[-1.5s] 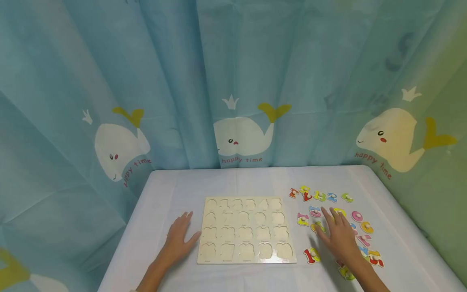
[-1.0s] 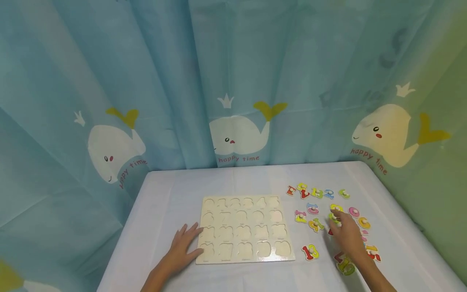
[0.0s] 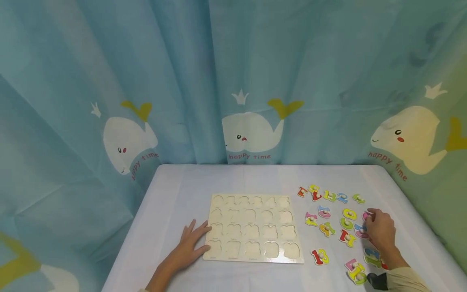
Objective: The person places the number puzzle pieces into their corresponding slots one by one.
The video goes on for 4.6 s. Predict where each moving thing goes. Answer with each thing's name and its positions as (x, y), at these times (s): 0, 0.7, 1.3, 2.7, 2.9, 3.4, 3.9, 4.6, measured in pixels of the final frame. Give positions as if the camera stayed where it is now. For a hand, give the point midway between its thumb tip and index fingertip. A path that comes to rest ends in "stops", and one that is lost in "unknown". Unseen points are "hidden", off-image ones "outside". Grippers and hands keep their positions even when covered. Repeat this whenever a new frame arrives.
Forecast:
pink number 0 piece: (368, 216) (317, 203) (280, 203) (223, 201) (219, 200) stops
right hand: (369, 215) (317, 201) (281, 202) (222, 200) (218, 198) (215, 197) (237, 190) (295, 184)

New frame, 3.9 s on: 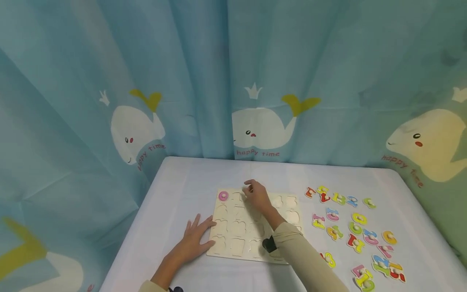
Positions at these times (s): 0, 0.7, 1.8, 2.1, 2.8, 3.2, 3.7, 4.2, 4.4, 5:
orange number 1 piece: (310, 192) hidden (282, 196) (264, 198) (238, 198) stops
right hand: (243, 187) (304, 184) (283, 190) (263, 193) (236, 193) (234, 195) (235, 196) (265, 190) (281, 189) (339, 191)

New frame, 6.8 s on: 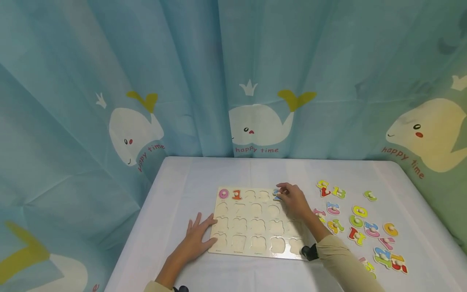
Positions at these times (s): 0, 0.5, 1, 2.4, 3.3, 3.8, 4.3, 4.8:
blue number 2 piece: (277, 193) (262, 193) (254, 193) (249, 194) stops
right hand: (278, 191) (262, 193) (254, 191) (248, 193) (260, 188) (316, 184) (377, 196) (376, 195)

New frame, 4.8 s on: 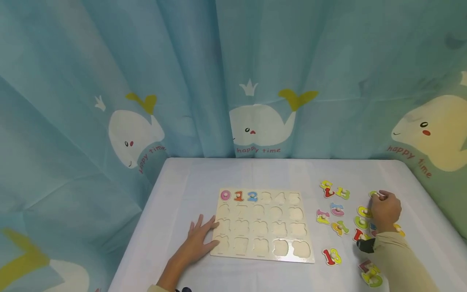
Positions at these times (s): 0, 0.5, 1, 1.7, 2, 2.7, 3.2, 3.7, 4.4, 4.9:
green number 3 piece: (375, 195) (351, 190) (308, 195) (269, 196) stops
red number 4 piece: (328, 193) (328, 193) (328, 193) (328, 193) (328, 193) (328, 193) (328, 192) (328, 192) (313, 195) (289, 194)
right hand: (382, 196) (357, 186) (311, 191) (271, 194) (267, 194) (268, 191) (321, 181) (331, 191) (312, 188) (285, 192)

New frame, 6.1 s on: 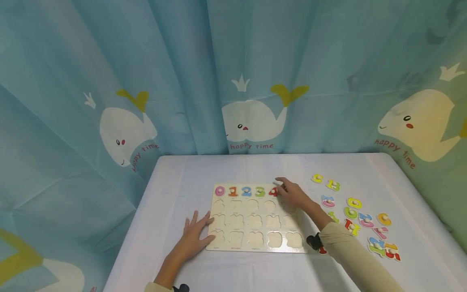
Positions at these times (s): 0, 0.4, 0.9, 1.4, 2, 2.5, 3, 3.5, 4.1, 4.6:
yellow number 5 piece: (317, 178) (317, 178) (317, 178) (317, 178) (295, 189) (287, 192) stops
right hand: (277, 184) (294, 185) (315, 188) (320, 179) (299, 189) (289, 193) (288, 193) (299, 189) (345, 197) (348, 209)

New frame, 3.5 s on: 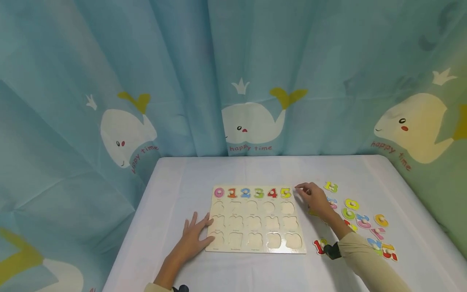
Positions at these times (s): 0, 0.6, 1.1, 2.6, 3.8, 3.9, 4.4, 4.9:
green number 6 piece: (348, 213) (348, 213) (347, 214) (229, 205) (218, 206) stops
right hand: (297, 190) (342, 198) (346, 210) (226, 203) (224, 196) (232, 193) (286, 195) (335, 203)

